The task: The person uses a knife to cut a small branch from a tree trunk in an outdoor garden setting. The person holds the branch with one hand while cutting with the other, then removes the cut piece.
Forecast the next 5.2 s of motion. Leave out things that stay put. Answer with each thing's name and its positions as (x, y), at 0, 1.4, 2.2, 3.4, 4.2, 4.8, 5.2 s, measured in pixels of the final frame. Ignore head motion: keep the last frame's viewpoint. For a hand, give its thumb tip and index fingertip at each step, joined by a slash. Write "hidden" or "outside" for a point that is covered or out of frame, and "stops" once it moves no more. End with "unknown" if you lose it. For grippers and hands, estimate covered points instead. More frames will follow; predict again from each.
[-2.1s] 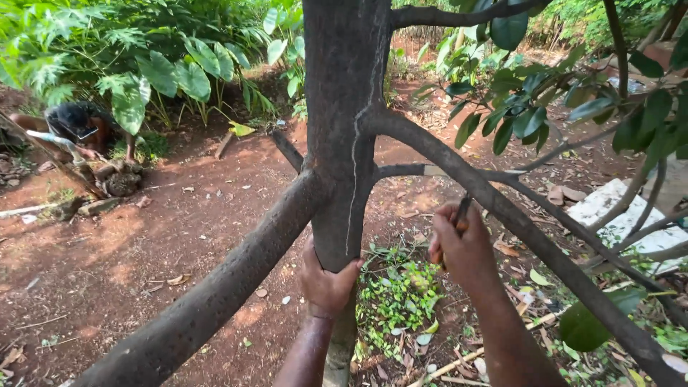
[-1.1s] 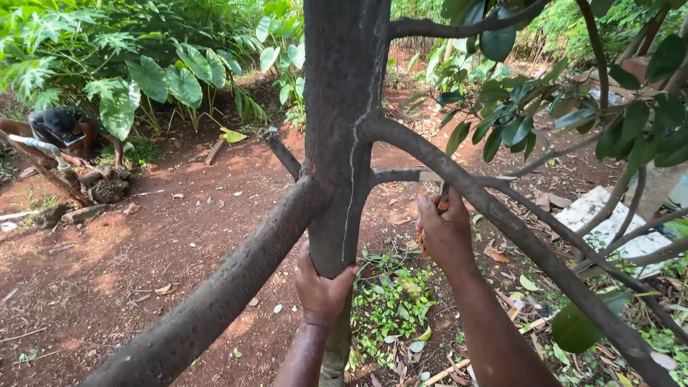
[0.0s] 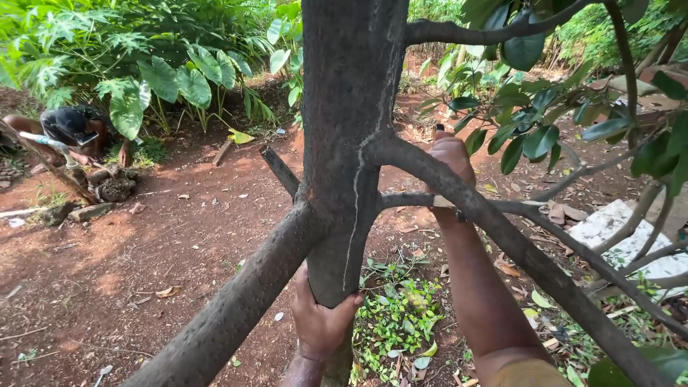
orange and black utility knife: (443, 145) (506, 249) (449, 252) (444, 238) (439, 246) (426, 243) (434, 250)
left hand: (359, 293)/(308, 260) (354, 308)/(322, 270) (368, 294)/(318, 260) (361, 293)/(317, 260) (366, 295)/(320, 260) (362, 296)/(323, 266) (359, 294)/(316, 265)
right hand: (425, 158)/(422, 154) (508, 270)/(492, 232) (459, 235)/(443, 238) (446, 221)/(429, 235) (441, 226)/(428, 226) (429, 223)/(419, 226) (439, 237)/(430, 235)

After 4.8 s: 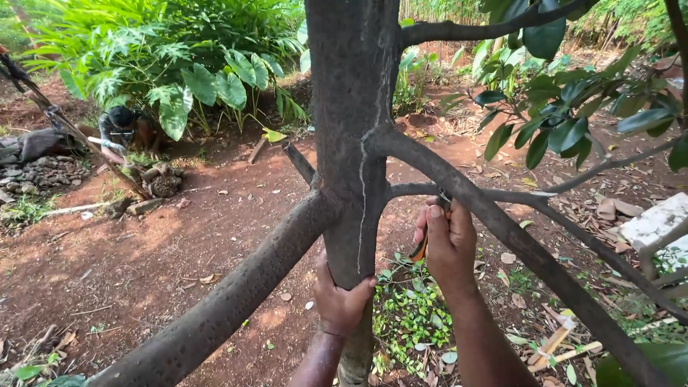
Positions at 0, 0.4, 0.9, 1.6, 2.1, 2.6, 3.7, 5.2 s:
orange and black utility knife: (432, 227) (439, 234) (441, 244) (447, 262) (436, 268) (432, 231) (439, 218) (441, 266)
right hand: (434, 209)/(425, 212) (444, 222)/(436, 220) (447, 217)/(435, 223) (450, 218)/(438, 229) (437, 226)/(428, 229) (417, 229)/(427, 216) (426, 216)/(429, 205) (428, 235)/(429, 228)

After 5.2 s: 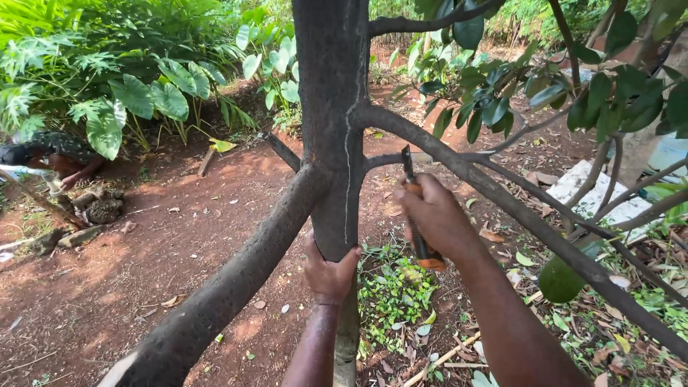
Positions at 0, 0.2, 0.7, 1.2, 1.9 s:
orange and black utility knife: (417, 215) (428, 213) (437, 217) (432, 212) (448, 219)
right hand: (405, 190)/(403, 187) (411, 179)/(411, 184) (408, 179)/(417, 197) (411, 175)/(414, 183) (450, 180)/(429, 192)

